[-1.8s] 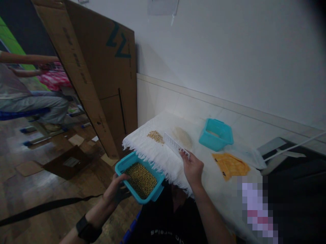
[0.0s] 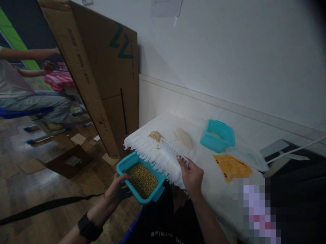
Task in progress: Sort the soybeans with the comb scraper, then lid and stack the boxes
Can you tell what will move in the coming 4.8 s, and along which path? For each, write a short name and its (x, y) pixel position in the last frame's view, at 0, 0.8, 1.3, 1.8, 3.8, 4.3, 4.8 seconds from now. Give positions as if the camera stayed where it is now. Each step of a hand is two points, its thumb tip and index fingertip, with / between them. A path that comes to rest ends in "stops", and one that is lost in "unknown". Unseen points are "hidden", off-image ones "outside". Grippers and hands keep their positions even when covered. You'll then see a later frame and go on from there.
right hand: (179, 158)/(178, 157) (178, 155)/(176, 155) (176, 155)/(175, 156) (176, 156)/(174, 156) (176, 148)/(175, 148) (175, 152)/(175, 152) (177, 157)/(176, 156)

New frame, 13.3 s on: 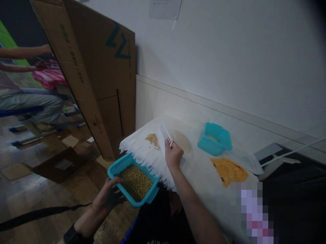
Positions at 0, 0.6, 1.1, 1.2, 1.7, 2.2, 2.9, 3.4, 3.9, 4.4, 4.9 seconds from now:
white comb scraper: (165, 137) (167, 139) (168, 142) (168, 142) (175, 142) (188, 138) (183, 136) (163, 133) (167, 132) (164, 138) (169, 151)
right hand: (167, 140)/(165, 147) (171, 140)/(169, 144) (171, 143)/(168, 147) (172, 143)/(170, 148) (180, 143)/(178, 148) (192, 137)/(191, 144) (188, 136)/(187, 140) (164, 142)/(163, 143) (169, 139)/(167, 145) (168, 142)/(167, 147) (176, 155)/(172, 155)

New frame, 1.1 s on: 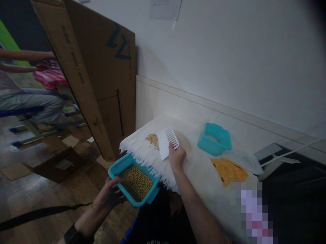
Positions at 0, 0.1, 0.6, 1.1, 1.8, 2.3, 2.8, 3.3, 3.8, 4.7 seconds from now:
white comb scraper: (168, 142) (168, 142) (175, 142) (188, 138) (183, 136) (163, 133) (166, 132) (164, 138) (169, 151) (173, 154)
right hand: (171, 143)/(168, 148) (172, 143)/(170, 148) (180, 143)/(178, 148) (191, 137)/(190, 144) (188, 136)/(187, 140) (164, 142)/(163, 143) (169, 140)/(167, 145) (168, 142)/(167, 147) (176, 155)/(172, 155) (180, 158)/(177, 158)

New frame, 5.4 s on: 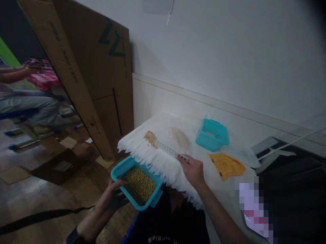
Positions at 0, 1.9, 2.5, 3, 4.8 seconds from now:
white comb scraper: (171, 150) (162, 155) (164, 147) (165, 149) (163, 147)
right hand: (178, 155)/(175, 156) (168, 160)/(166, 160) (169, 150)/(169, 151) (171, 153)/(170, 154) (170, 151)/(169, 151)

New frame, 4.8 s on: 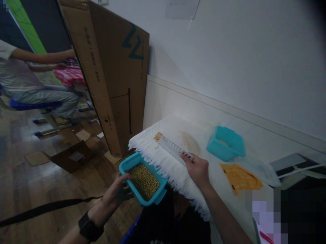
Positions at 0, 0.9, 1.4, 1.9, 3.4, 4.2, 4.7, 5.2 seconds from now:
white comb scraper: (174, 149) (171, 150) (166, 152) (166, 153) (174, 146) (181, 153) (180, 153) (178, 155)
right hand: (181, 154)/(179, 155) (177, 154)/(175, 156) (173, 158)/(170, 159) (175, 158)/(173, 158) (180, 148)/(180, 150) (186, 158)/(186, 163) (185, 159)/(185, 165) (183, 160)/(183, 167)

